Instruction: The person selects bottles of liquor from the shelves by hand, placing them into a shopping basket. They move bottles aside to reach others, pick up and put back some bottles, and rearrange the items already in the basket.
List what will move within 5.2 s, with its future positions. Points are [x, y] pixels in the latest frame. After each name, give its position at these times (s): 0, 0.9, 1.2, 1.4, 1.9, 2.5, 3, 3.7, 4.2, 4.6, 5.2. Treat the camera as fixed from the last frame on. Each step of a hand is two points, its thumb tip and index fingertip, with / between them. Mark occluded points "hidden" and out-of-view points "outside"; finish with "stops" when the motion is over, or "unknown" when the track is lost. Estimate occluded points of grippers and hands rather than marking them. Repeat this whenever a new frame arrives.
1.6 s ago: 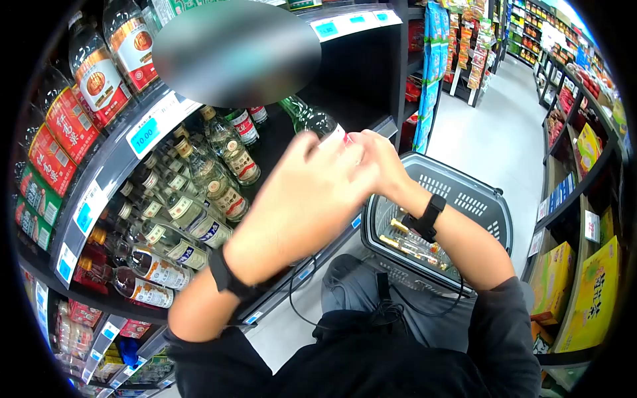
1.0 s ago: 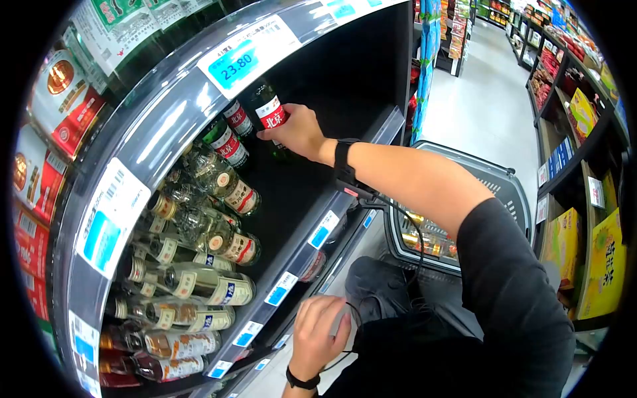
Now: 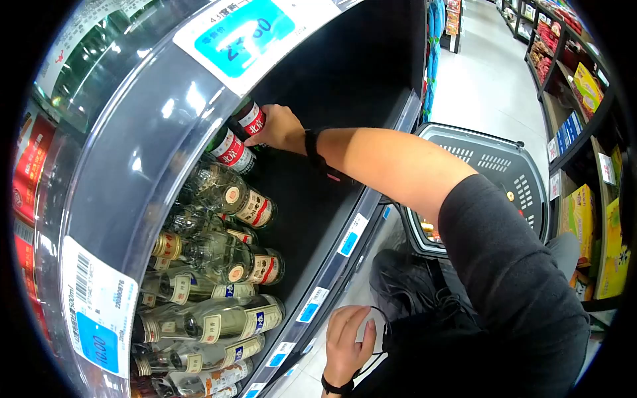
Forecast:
clear liquor bottle with gold cap and beige label: hidden hidden hidden [494, 239] [494, 239] [494, 239] [494, 239] [494, 239] [494, 239] [502, 234] [517, 223]
left hand: [370, 319]/[366, 308] [374, 314]/[371, 304] [382, 313]/[381, 302] [405, 301]/[404, 291] [490, 203]/[489, 199] [487, 185]/[484, 184] [498, 200]/[498, 190] [508, 200]/[507, 191] [519, 224]/[519, 216] [507, 240]/[505, 241] [511, 234]/[511, 231]
right hand: [250, 141]/[259, 121] [254, 140]/[260, 117] [271, 136]/[280, 108] [401, 128]/[393, 115] [559, 158]/[552, 159] [582, 158]/[575, 155] [577, 162]/[570, 161] [575, 168]/[566, 163] [571, 162]/[565, 160] [576, 167]/[567, 161] [579, 167]/[571, 163]

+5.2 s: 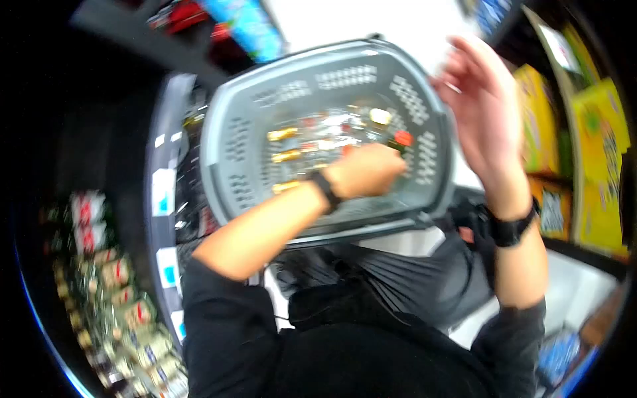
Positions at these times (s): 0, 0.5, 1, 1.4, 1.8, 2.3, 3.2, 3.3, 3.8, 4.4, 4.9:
clear liquor bottle with gold cap and beige label: [382, 162] [378, 152] [224, 140] [241, 281] [208, 290] [124, 295] [95, 271] [97, 271] [105, 274] [103, 278] [107, 283]
left hand: [384, 176]/[382, 172] [362, 139]/[358, 129] [45, 90]/[58, 86] [101, 264]/[145, 171] [132, 291]/[144, 237] [108, 302]/[97, 284] [170, 346]/[148, 338] [174, 344]/[155, 337] [175, 337]/[163, 334] [179, 333]/[169, 329] [184, 332]/[174, 329]
right hand: [469, 39]/[447, 37] [425, 41]/[408, 46] [328, 225]/[284, 137] [335, 309]/[264, 330] [244, 269]/[240, 337] [164, 318]/[127, 273] [112, 295]/[99, 271] [114, 292]/[99, 271] [125, 290]/[108, 272] [123, 289]/[110, 274] [119, 283]/[104, 257]

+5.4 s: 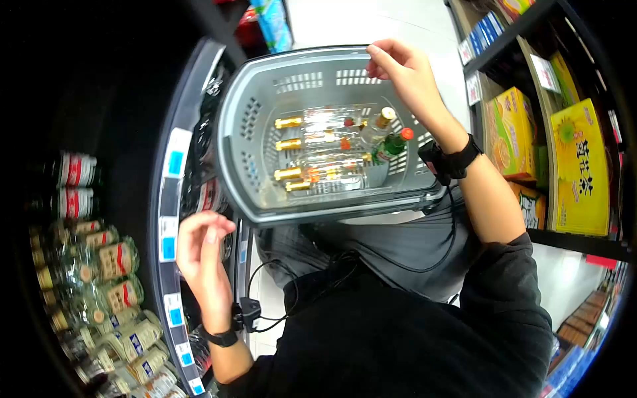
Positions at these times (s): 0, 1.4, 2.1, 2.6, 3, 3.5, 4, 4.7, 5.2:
green liquor bottle with red label: [392, 145] hidden [416, 73] [142, 271] [91, 225] [67, 183] [67, 196] [64, 212] [63, 211]
left hand: [212, 226]/[214, 215] [406, 145]/[407, 143] [419, 69]/[410, 28] unknown
right hand: [369, 50]/[364, 53] [451, 46]/[447, 52] [422, 124]/[386, 59] [225, 292]/[179, 222] [105, 230]/[108, 212] [79, 209]/[80, 185] [86, 217]/[79, 194] [86, 228]/[75, 207] [88, 225]/[76, 201]

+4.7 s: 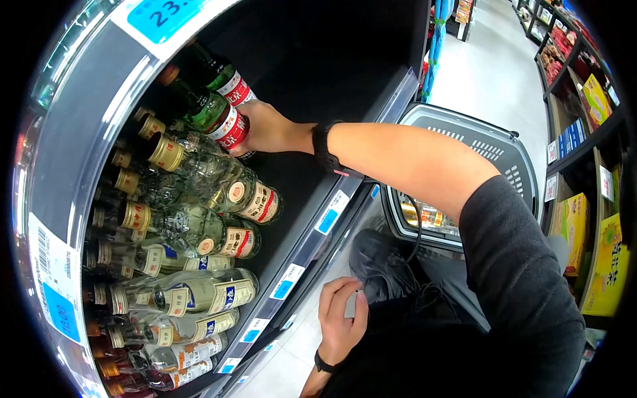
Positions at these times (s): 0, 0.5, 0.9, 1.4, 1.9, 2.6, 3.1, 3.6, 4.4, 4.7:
gray plastic shopping basket: [461, 179] [461, 179] [461, 179] [461, 179] [461, 179] [484, 188] [499, 190] [500, 188] [500, 181] [499, 187]
left hand: [361, 292]/[359, 283] [361, 290]/[360, 280] [363, 285]/[363, 276] [402, 243]/[403, 233] [450, 252]/[444, 231] [477, 253]/[465, 232] [492, 254]/[479, 235] [496, 241]/[482, 222] [504, 227]/[506, 214] [460, 197]/[421, 184]
right hand: [232, 151]/[228, 124] [234, 151]/[230, 120] [258, 137]/[257, 103] [508, 145]/[501, 138] [527, 173]/[525, 173] [487, 260]/[495, 241] [499, 259]/[503, 234] [502, 246]/[509, 228] [523, 229]/[519, 219] [527, 234]/[526, 230]

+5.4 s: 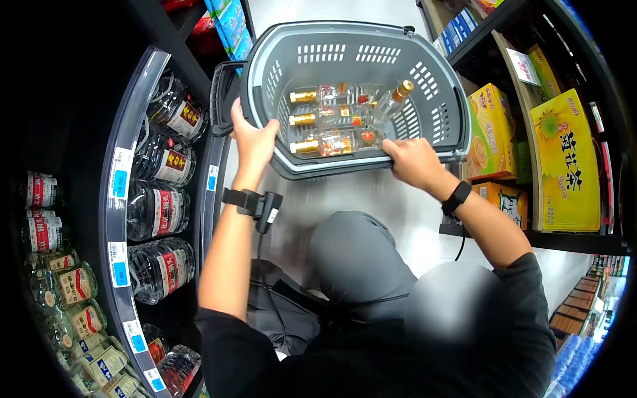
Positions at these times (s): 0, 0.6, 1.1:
gray plastic shopping basket: [353, 99] [344, 130] [337, 142]
left hand: [274, 118]/[241, 94] [244, 100]/[234, 72] [240, 94]/[229, 65]
right hand: [395, 156]/[391, 149] [358, 210]/[351, 173] [340, 212]/[335, 175]

